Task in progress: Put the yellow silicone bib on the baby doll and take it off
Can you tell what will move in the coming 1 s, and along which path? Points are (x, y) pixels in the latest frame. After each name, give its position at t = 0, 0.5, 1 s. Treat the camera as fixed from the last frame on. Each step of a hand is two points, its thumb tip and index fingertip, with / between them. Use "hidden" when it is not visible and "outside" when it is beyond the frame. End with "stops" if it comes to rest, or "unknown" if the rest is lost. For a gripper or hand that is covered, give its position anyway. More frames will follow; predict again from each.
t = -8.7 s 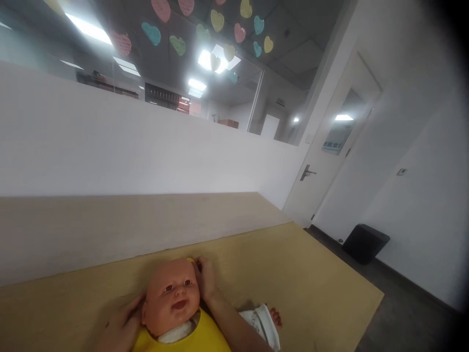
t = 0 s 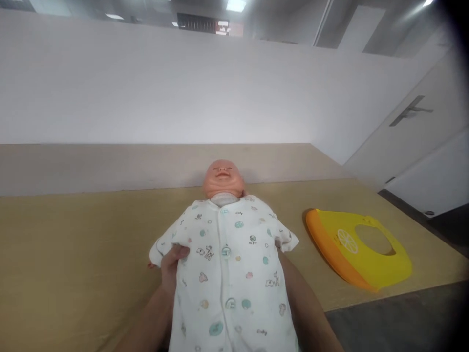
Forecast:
baby doll in white pajamas: (229, 279) (222, 226) (219, 224)
left hand: (190, 250)/(183, 253) (193, 200)/(203, 188) (196, 194)/(206, 185)

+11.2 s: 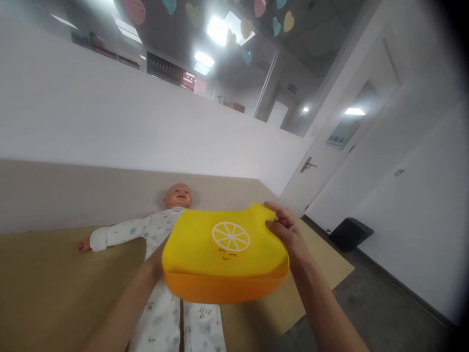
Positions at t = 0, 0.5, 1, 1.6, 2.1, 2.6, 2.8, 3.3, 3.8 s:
yellow silicone bib: (227, 250) (210, 253) (201, 239) (188, 232) (184, 234) (179, 235) (179, 235) stops
right hand: (267, 221)/(264, 204) (245, 230)/(239, 202) (234, 223)/(231, 194) (219, 213)/(222, 185) (208, 215)/(210, 195) (200, 204)/(204, 200) (196, 201)/(195, 202) (199, 204)/(199, 205) (201, 204)/(201, 200)

